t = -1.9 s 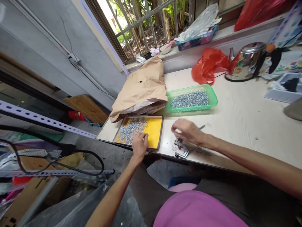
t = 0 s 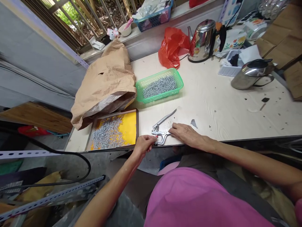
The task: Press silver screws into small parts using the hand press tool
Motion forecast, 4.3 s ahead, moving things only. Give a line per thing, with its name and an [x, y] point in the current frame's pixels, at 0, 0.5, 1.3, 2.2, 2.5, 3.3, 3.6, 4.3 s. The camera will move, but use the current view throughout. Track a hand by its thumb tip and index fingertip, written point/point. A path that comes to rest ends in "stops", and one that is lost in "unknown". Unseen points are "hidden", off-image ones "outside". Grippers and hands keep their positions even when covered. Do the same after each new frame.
silver metal hand press pliers: [163, 132] [164, 132] [163, 131] [169, 128] [161, 131] [162, 139] [164, 134] [163, 131]
left hand: [158, 137]/[156, 141] [159, 139]/[155, 143] [162, 136]/[159, 129] [170, 133]/[168, 126] [179, 142]/[180, 133] [130, 135]/[132, 135] [133, 127]/[133, 126] [133, 128]/[134, 129]
right hand: [172, 134]/[173, 135] [171, 136]/[171, 133] [171, 134]/[164, 120] [173, 131]/[174, 127] [174, 119]/[174, 119] [147, 126]/[149, 128] [152, 86]/[150, 80] [171, 135]/[171, 135]

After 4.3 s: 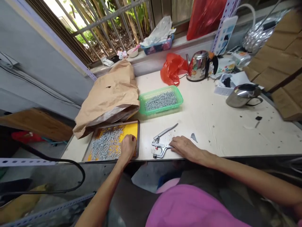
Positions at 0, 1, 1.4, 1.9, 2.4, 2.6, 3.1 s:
silver metal hand press pliers: [164, 144] [164, 146] [164, 146] [164, 146] [164, 146] [164, 146] [171, 143]
left hand: [134, 139]/[136, 141] [159, 152]/[155, 156] [159, 153]/[155, 157] [157, 153]/[154, 157] [157, 152]/[155, 157] [161, 150]/[159, 146] [171, 150]/[171, 139]
right hand: [172, 149]/[173, 149] [173, 149]/[174, 149] [173, 150]/[173, 149] [174, 153]/[167, 132] [173, 149]/[168, 137] [173, 149]/[166, 136] [176, 149]/[177, 142]

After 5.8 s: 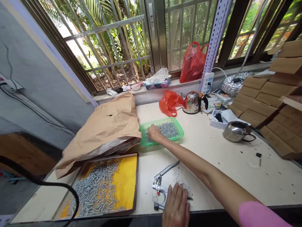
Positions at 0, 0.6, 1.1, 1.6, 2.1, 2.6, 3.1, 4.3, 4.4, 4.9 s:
silver metal hand press pliers: [164, 189] [169, 195] [169, 195] [169, 188] [171, 185] [172, 187] [172, 186] [180, 179] [180, 180] [170, 189]
left hand: [185, 202]/[189, 192] [143, 185]/[147, 174] [117, 173]/[120, 175] [146, 183]/[145, 188] [165, 194]/[162, 203] [168, 199]/[164, 206] [169, 198]/[164, 208] [183, 184]/[179, 182] [182, 184]/[179, 182] [201, 212]/[198, 194]
right hand: [150, 133]/[150, 131] [159, 141]/[156, 134] [182, 203]/[176, 196] [181, 191]/[178, 192] [182, 187]/[178, 187] [182, 194]/[173, 168] [182, 192]/[175, 169] [184, 181]/[186, 181] [184, 181]/[186, 181] [182, 164]/[182, 164]

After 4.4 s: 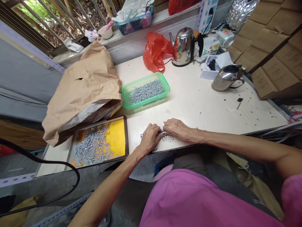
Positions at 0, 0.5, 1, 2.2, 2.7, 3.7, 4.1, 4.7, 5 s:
silver metal hand press pliers: [161, 132] [152, 140] [150, 138] [153, 140] [154, 139] [154, 139] [159, 135] [162, 135] [156, 133]
left hand: [163, 135]/[161, 134] [176, 150]/[175, 139] [164, 166]/[167, 161] [144, 145]/[143, 148] [149, 146]/[147, 150] [148, 147]/[146, 154] [160, 142]/[159, 129] [165, 135]/[161, 136] [166, 142]/[167, 133]
right hand: [165, 133]/[167, 132] [163, 120]/[164, 120] [145, 153]/[148, 153] [163, 142]/[163, 141] [165, 141]/[164, 142] [163, 139]/[159, 130] [165, 140]/[158, 127] [165, 134]/[168, 135] [166, 132]/[166, 127]

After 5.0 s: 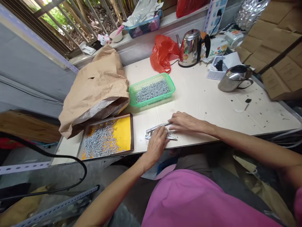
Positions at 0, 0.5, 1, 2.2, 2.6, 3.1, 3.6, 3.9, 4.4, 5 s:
silver metal hand press pliers: [160, 131] [153, 141] [151, 142] [157, 136] [156, 136] [157, 136] [163, 132] [165, 131] [165, 130] [153, 142]
left hand: [170, 139]/[170, 131] [179, 156]/[180, 147] [110, 132]/[113, 131] [153, 142]/[148, 148] [154, 143]/[149, 148] [153, 143]/[147, 149] [163, 140]/[162, 129] [166, 138]/[166, 128] [167, 133]/[165, 128] [176, 152]/[177, 142]
right hand: [170, 129]/[170, 125] [152, 139]/[153, 140] [139, 122]/[139, 125] [170, 138]/[171, 140] [169, 141]/[166, 130] [169, 139]/[164, 124] [168, 138]/[167, 129] [172, 138]/[168, 129] [168, 131]/[168, 128] [150, 137]/[152, 138]

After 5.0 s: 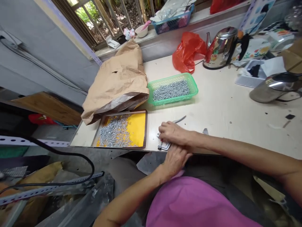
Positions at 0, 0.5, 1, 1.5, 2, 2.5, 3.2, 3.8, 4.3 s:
silver metal hand press pliers: [166, 141] [166, 138] [166, 138] [168, 137] stops
left hand: [191, 157]/[193, 147] [164, 147]/[167, 143] [124, 124]/[127, 126] [156, 140]/[156, 139] [161, 142]/[160, 144] [162, 144]/[159, 147] [163, 144]/[159, 146] [162, 143]/[159, 145] [165, 145]/[160, 147]
right hand: [165, 137]/[166, 137] [158, 113]/[155, 115] [179, 122]/[175, 118] [180, 141]/[178, 141] [180, 141]/[178, 141] [181, 141]/[180, 143] [184, 142]/[181, 143] [183, 142]/[180, 143] [181, 142]/[179, 138]

